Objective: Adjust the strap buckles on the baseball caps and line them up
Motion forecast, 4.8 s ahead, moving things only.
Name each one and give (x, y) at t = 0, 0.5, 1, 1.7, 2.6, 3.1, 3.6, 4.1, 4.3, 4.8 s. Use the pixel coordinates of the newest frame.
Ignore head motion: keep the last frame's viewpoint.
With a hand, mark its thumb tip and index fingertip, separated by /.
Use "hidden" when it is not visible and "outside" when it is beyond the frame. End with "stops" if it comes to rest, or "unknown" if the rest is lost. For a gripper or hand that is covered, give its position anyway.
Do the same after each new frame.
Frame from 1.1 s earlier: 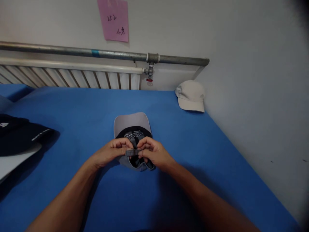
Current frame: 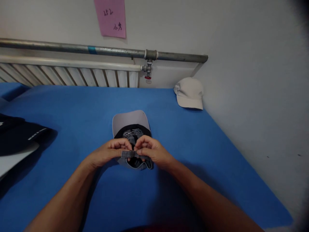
left hand: (131, 151)/(130, 152) (132, 152)/(131, 152) (131, 152)/(129, 153) (133, 149)/(129, 151) (132, 160)/(133, 160) (133, 155)/(133, 155) (134, 158)/(134, 156) (135, 161)/(135, 159) stops
right hand: (138, 151)/(138, 146) (137, 152)/(138, 147) (136, 152)/(139, 147) (134, 156)/(129, 153) (136, 149)/(136, 148) (138, 150)/(138, 148) (140, 152)/(137, 156) (137, 157)/(139, 161) (137, 158)/(139, 158) (138, 157)/(138, 154)

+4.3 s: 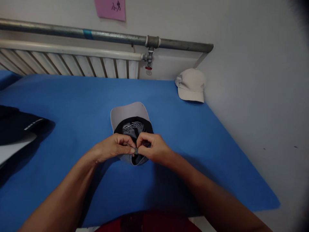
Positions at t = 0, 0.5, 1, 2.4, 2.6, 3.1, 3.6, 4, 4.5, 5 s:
left hand: (136, 151)/(136, 149) (136, 153)/(136, 150) (137, 153)/(135, 152) (132, 145)/(129, 146) (127, 146)/(124, 146) (130, 139)/(131, 142) (133, 153)/(135, 149) (132, 151)/(135, 147) (131, 147)/(134, 144) (133, 145)/(137, 143)
right hand: (138, 148)/(139, 149) (138, 148)/(139, 145) (135, 150)/(136, 147) (135, 148)/(133, 145) (136, 147)/(134, 145) (138, 145)/(134, 140) (143, 146)/(138, 145) (143, 145)/(140, 145) (144, 141)/(142, 145) (150, 138)/(148, 141)

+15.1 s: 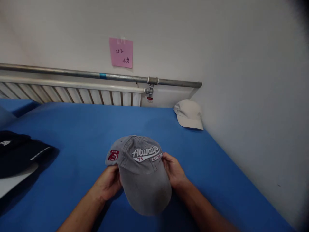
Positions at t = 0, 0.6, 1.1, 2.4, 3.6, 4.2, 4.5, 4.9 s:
gray baseball cap: (140, 169) (145, 161) (179, 141) (137, 163) (133, 174) (133, 171) stops
right hand: (157, 154)/(155, 153) (163, 149)/(160, 147) (190, 140)/(191, 134) (156, 161)/(153, 154) (154, 172)/(151, 176) stops

